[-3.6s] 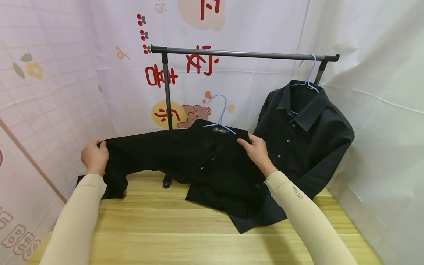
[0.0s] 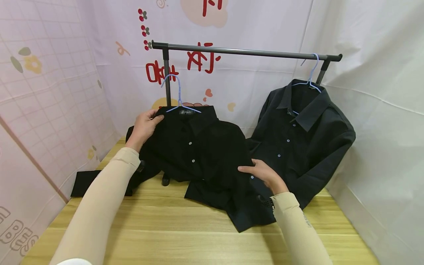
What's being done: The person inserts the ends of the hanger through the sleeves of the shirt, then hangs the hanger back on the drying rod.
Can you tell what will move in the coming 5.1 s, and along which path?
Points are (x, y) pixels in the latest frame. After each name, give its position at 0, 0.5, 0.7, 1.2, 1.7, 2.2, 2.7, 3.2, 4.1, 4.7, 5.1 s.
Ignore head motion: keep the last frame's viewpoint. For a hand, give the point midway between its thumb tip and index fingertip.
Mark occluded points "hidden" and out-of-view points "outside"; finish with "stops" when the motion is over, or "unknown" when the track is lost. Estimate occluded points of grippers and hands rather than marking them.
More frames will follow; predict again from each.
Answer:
black button-up shirt: (192, 151) (191, 149) (189, 149) (185, 146) (186, 148) (187, 149) (184, 155) (191, 158) (192, 159) (200, 168) (205, 166)
light blue wire hanger: (180, 105) (170, 101) (166, 99) (156, 95) (162, 99) (160, 101) (170, 107) (183, 113) (190, 119) (203, 129) (223, 122)
left hand: (163, 115) (155, 113) (151, 111) (142, 109) (146, 113) (145, 114) (152, 117) (165, 121) (173, 125) (165, 132) (147, 148)
right hand: (241, 167) (254, 149) (257, 147) (264, 153) (262, 174) (276, 136) (264, 144) (247, 138) (224, 147) (234, 160) (248, 159)

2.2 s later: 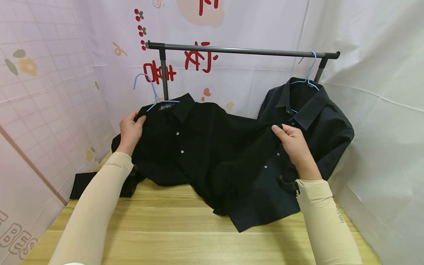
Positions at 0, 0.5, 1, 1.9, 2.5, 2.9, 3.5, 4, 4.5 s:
black button-up shirt: (184, 149) (182, 155) (189, 158) (190, 159) (198, 168) (203, 165) (210, 163) (212, 162) (216, 161)
light blue wire hanger: (158, 101) (167, 107) (180, 113) (187, 118) (200, 128) (221, 122) (238, 118) (242, 114) (246, 112)
left hand: (143, 114) (149, 118) (162, 121) (171, 125) (163, 132) (145, 148) (110, 168) (121, 143) (176, 166)
right hand: (274, 135) (262, 143) (245, 137) (222, 146) (232, 159) (246, 158) (261, 152) (263, 149) (267, 146)

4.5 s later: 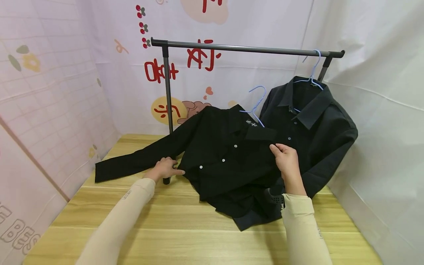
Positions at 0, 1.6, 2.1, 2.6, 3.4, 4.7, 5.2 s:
black button-up shirt: (222, 161) (213, 166) (211, 163) (213, 167) (206, 166) (205, 169) (205, 172)
light blue wire hanger: (252, 111) (270, 123) (274, 123) (272, 125) (273, 125) (272, 125) (269, 125)
left hand: (180, 167) (132, 176) (123, 150) (135, 185) unknown
right hand: (274, 145) (280, 157) (281, 157) (279, 161) (279, 160) (279, 161) (276, 160)

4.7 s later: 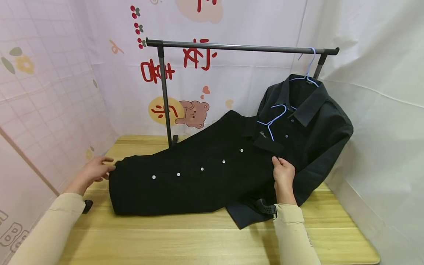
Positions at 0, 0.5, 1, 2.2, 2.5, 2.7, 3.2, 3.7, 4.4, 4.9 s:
light blue wire hanger: (268, 124) (266, 123) (260, 117) (257, 115) (255, 114) (255, 114) (254, 115) (255, 114) (259, 118) (258, 118)
left hand: (113, 161) (125, 181) (132, 165) (202, 179) (230, 196) (233, 196) (236, 201) (213, 191) (147, 190) (156, 192)
right hand: (276, 159) (273, 158) (271, 150) (266, 149) (265, 148) (264, 147) (263, 145) (264, 145) (266, 149) (266, 149)

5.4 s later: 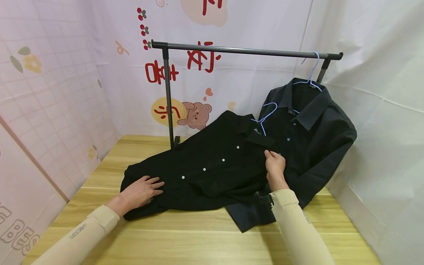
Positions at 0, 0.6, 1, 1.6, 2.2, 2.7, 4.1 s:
light blue wire hanger: (261, 121) (260, 122) (262, 120) (262, 120) (260, 117) (259, 116) (247, 98)
left hand: (157, 196) (155, 197) (140, 161) (117, 186) (143, 182) (130, 177) (170, 110)
right hand: (267, 154) (267, 154) (269, 154) (268, 154) (267, 151) (267, 151) (268, 129)

